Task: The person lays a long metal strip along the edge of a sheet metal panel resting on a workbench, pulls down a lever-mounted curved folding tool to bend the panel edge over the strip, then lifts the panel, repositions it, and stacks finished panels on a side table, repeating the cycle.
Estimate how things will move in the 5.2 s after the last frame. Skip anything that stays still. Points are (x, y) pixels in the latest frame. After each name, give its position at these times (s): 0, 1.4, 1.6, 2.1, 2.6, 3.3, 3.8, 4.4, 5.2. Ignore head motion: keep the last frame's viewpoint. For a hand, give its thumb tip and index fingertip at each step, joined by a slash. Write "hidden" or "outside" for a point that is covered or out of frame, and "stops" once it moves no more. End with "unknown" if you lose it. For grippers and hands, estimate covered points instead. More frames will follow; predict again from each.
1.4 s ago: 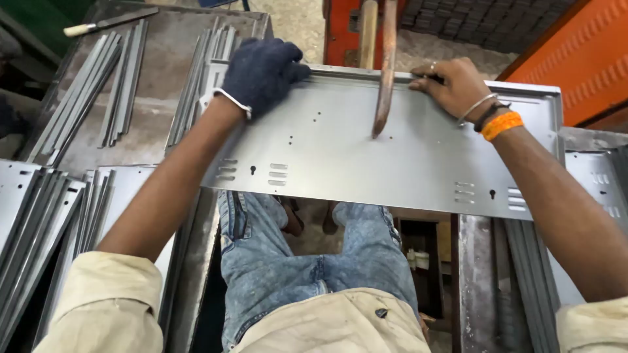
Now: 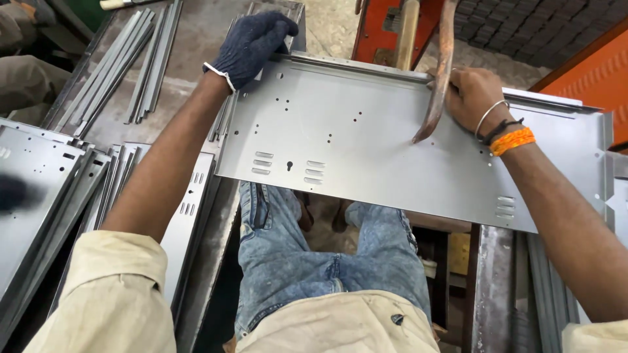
perforated sheet metal panel: (412, 142) (415, 141) (413, 142) (414, 146) (412, 147) (412, 148) (407, 183) (414, 194) (483, 212)
long square metal bar: (432, 78) (433, 75) (436, 76) (436, 81) (432, 82) (433, 82) (435, 116) (439, 128) (506, 144)
thin folded metal strip: (424, 84) (412, 77) (415, 78) (410, 82) (431, 88) (432, 88) (434, 122) (437, 135) (501, 152)
left hand: (284, 28)/(293, 31) (303, 53)/(296, 50) (301, 56)/(298, 51) (301, 59)/(299, 54) (301, 59)/(296, 56) (300, 62)/(293, 59) (297, 90)/(297, 83) (296, 104)/(296, 100) (366, 117)/(361, 117)
right hand: (442, 84)/(440, 83) (441, 81)/(448, 76) (436, 83)/(443, 78) (436, 87)/(445, 81) (446, 89)/(450, 84) (445, 88)/(454, 86) (449, 125)/(466, 138) (455, 134)/(465, 135) (516, 151)/(525, 150)

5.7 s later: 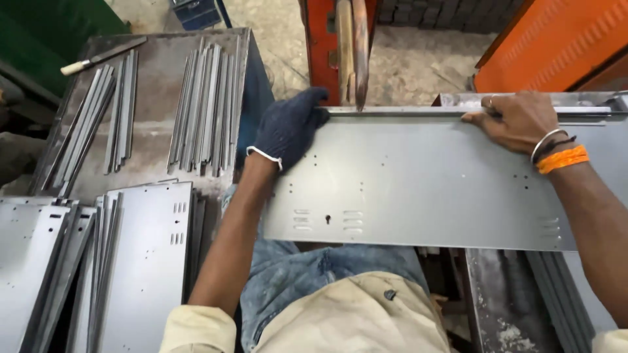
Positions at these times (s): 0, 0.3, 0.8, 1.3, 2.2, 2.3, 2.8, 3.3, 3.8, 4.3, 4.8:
perforated sheet metal panel: (456, 178) (490, 179) (469, 172) (324, 178) (303, 185) (294, 178) (232, 191) (235, 194) (243, 197) (287, 222) (287, 235)
long square metal bar: (461, 111) (486, 111) (469, 103) (326, 113) (301, 120) (291, 114) (225, 127) (220, 132) (232, 139) (280, 169) (293, 180)
thin folded metal strip: (453, 119) (481, 118) (464, 110) (326, 120) hidden hidden hidden hidden hidden hidden hidden
left hand: (324, 116)/(323, 104) (332, 94)/(336, 74) (311, 82)/(319, 54) (209, 118)/(200, 119) (332, 123)/(324, 119) (332, 121)/(318, 117) (269, 129)/(249, 130) (266, 130)/(250, 131) (275, 138)/(259, 138) (315, 172)/(302, 170) (320, 191)/(307, 179)
right hand: (466, 116)/(495, 122) (504, 115)/(538, 125) (487, 108)/(523, 119) (411, 114)/(421, 110) (384, 117)/(398, 122) (375, 112)/(387, 114) (366, 114)/(368, 113) (373, 120)/(354, 107) (372, 125)/(364, 120) (366, 178)/(376, 151) (359, 187)/(364, 163)

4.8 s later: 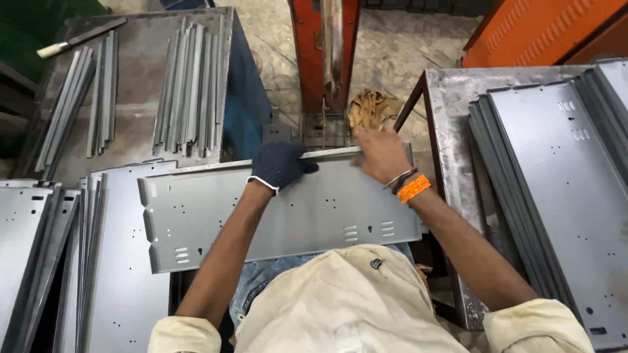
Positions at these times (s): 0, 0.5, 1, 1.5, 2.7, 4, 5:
perforated sheet metal panel: (286, 209) (281, 210) (266, 218) (188, 244) (146, 210) stops
long square metal bar: (289, 157) (335, 148) (411, 137) (326, 161) (306, 181) (312, 165) (317, 166)
left hand: (317, 167)/(303, 156) (307, 167)/(294, 157) (281, 164)/(274, 158) (184, 186)/(189, 184) (270, 161)/(279, 160) (285, 150)/(293, 152) (290, 151)/(300, 154)
right hand: (356, 161)/(360, 137) (374, 143)/(374, 138) (418, 142)/(423, 134) (342, 171)/(349, 167) (320, 193)/(324, 191) (460, 166)/(458, 149) (526, 93)/(507, 47)

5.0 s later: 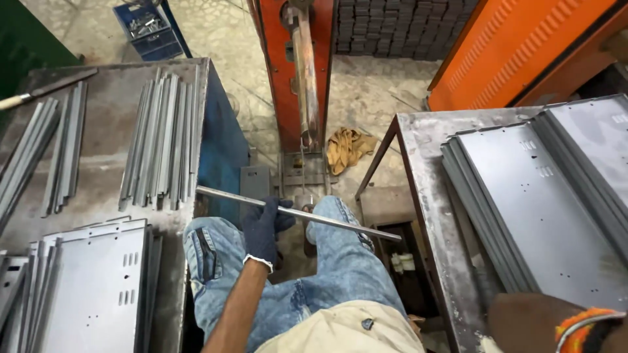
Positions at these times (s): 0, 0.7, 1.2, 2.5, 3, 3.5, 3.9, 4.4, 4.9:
long square metal bar: (299, 213) (417, 218) (510, 239) (500, 170) (458, 99) (416, 135) (352, 120) (323, 97) (337, 104)
stained perforated sheet metal panel: (540, 211) (540, 211) (540, 211) (447, 204) (361, 174) (306, 158) (307, 151) (313, 158) (331, 163)
left hand: (272, 200)/(282, 202) (362, 197)/(370, 199) (451, 222)/(456, 224) (413, 193)/(413, 174) (318, 172)/(319, 163) (262, 148)/(257, 138) (240, 154)/(232, 79) (220, 109)/(224, 108) (107, 99)/(113, 98)
right hand: (462, 155)/(443, 113) (410, 236)/(422, 210) (495, 237)/(510, 235) (507, 195)/(496, 190) (414, 178)/(417, 162) (443, 162)/(433, 166) (361, 124)/(377, 119) (334, 95)/(348, 95) (351, 110)/(362, 107)

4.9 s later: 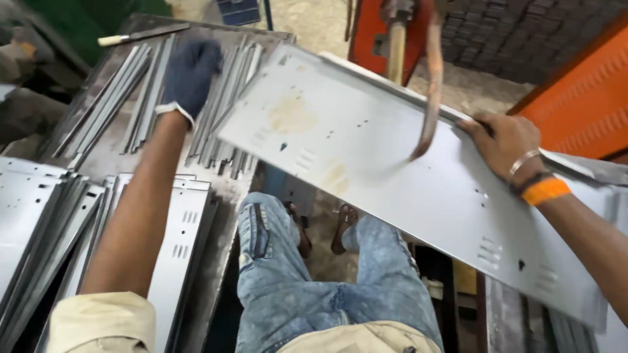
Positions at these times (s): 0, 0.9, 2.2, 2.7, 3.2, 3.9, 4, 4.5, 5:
long square metal bar: (446, 112) (439, 115) (447, 116) (449, 113) (448, 110) (438, 101) (437, 98) (429, 92) (444, 95)
stained perforated sheet metal panel: (417, 172) (392, 156) (398, 163) (398, 161) (396, 159) (406, 162) (406, 163) (397, 157) (409, 162)
thin folded metal strip: hidden hidden hidden hidden hidden (190, 114) (240, 131) (349, 121) (435, 105)
left hand: (216, 52)/(220, 52) (250, 157)/(250, 155) (242, 162)/(239, 164) (242, 166)/(238, 167) (248, 161)/(236, 156) (126, 161)/(122, 147) (128, 170)/(126, 164) (241, 106)/(241, 110) (350, 95)/(346, 63)
right hand: (464, 123)/(472, 122) (457, 132)/(465, 134) (460, 131)/(470, 128) (457, 126)/(467, 122) (455, 123)/(468, 125) (458, 107)/(463, 107) (452, 103)/(462, 105) (441, 94)/(474, 102) (451, 96)/(451, 93)

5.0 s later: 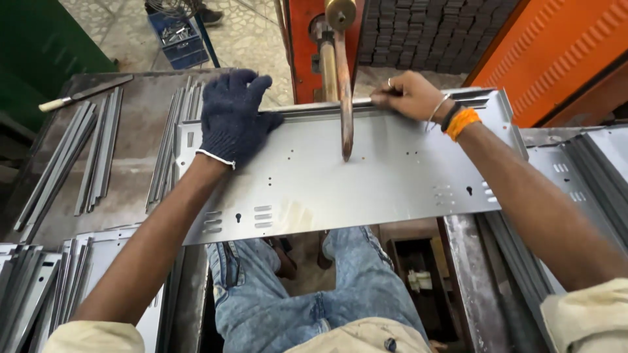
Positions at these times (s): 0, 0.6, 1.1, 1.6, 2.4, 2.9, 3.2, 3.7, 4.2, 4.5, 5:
long square metal bar: (363, 101) (361, 105) (344, 106) (350, 107) (366, 128) (381, 140) (380, 143) (379, 139) (378, 142) (387, 140) (435, 148)
stained perforated sheet metal panel: (348, 165) (348, 164) (345, 165) (348, 167) (364, 195) (377, 206) (375, 208) (373, 204) (374, 209) (383, 205) (435, 214)
thin folded metal strip: (358, 111) (343, 110) (339, 112) (340, 112) (364, 133) (377, 145) (376, 148) (375, 145) (373, 148) (382, 145) (431, 154)
left hand: (275, 116)/(265, 89) (219, 117)/(217, 110) (215, 114)/(220, 97) (226, 119)/(225, 110) (240, 138)/(232, 132) (249, 152)/(249, 143) (251, 151)/(247, 145) (253, 147)/(240, 139) (247, 153)/(246, 144) (258, 148)/(257, 142) (309, 149)/(308, 145)
right hand: (375, 100)/(376, 98) (381, 109)/(383, 106) (366, 111)/(369, 104) (366, 112)/(370, 103) (381, 134)/(390, 128) (395, 146)/(401, 139) (395, 150)/(402, 140) (393, 145)/(395, 136) (391, 148)/(395, 137) (402, 145)/(407, 138) (448, 156)/(456, 150)

